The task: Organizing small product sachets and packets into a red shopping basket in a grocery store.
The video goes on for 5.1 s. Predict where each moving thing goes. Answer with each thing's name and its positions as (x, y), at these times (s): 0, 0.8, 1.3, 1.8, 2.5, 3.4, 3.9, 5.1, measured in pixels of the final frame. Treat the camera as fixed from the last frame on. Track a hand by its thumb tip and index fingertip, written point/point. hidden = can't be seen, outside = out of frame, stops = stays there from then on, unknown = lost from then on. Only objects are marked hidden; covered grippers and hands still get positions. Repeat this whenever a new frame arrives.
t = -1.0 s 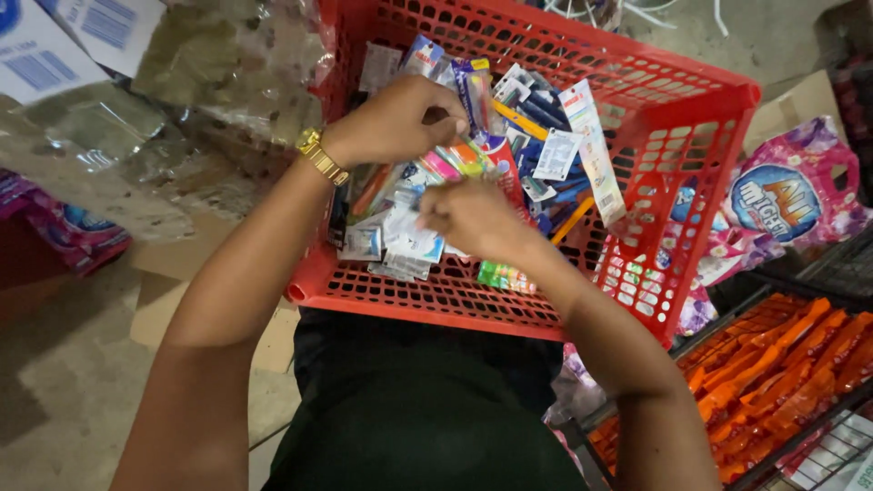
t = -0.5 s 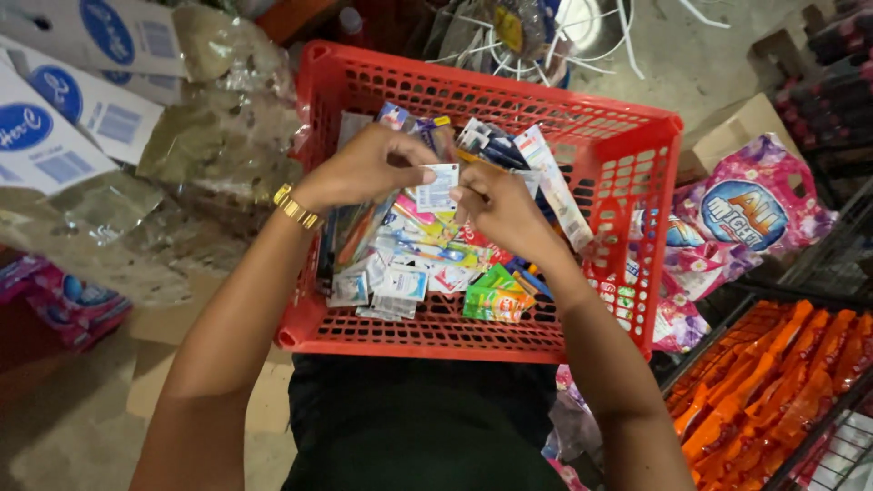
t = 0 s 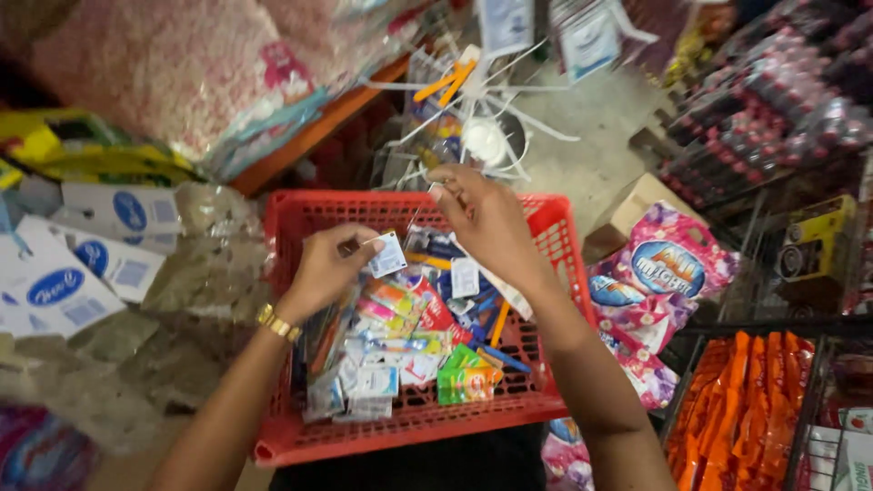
small white and blue sachet: (386, 254) (610, 101) (612, 86) (590, 42) hidden hidden hidden hidden
small white and blue sachet: (374, 382) hidden hidden hidden hidden (374, 381) (409, 313) (434, 287)
left hand: (379, 250)/(378, 248) (597, 82)/(590, 85) (601, 66)/(592, 71) (579, 42)/(538, 64) (433, 260)/(425, 252) (395, 306)/(381, 307) (418, 281)/(411, 285) (423, 260)/(425, 262)
right hand: (437, 198)/(434, 179) (609, 146)/(612, 110) (606, 136)/(616, 93) (559, 118)/(590, 59) (439, 266)/(446, 263) (389, 390)/(395, 375) (423, 324)/(431, 315) (451, 285)/(452, 276)

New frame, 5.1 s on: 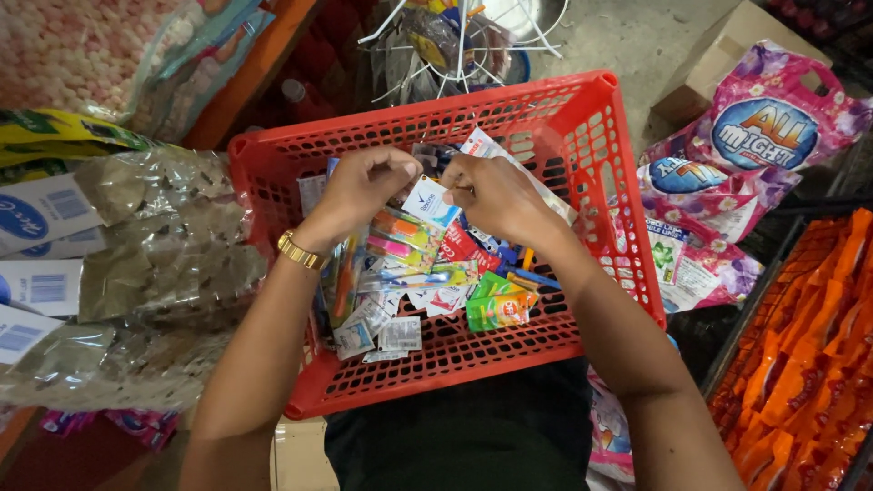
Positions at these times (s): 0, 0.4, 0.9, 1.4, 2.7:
small white and blue sachet: (431, 202) (431, 205) (425, 192) (521, 35) outside
left hand: (414, 170)/(418, 172) (418, 182)/(418, 181) (413, 170)/(417, 167) outside outside
right hand: (450, 197)/(451, 186) (450, 199)/(449, 186) (443, 184)/(448, 173) (548, 53)/(536, 22) outside

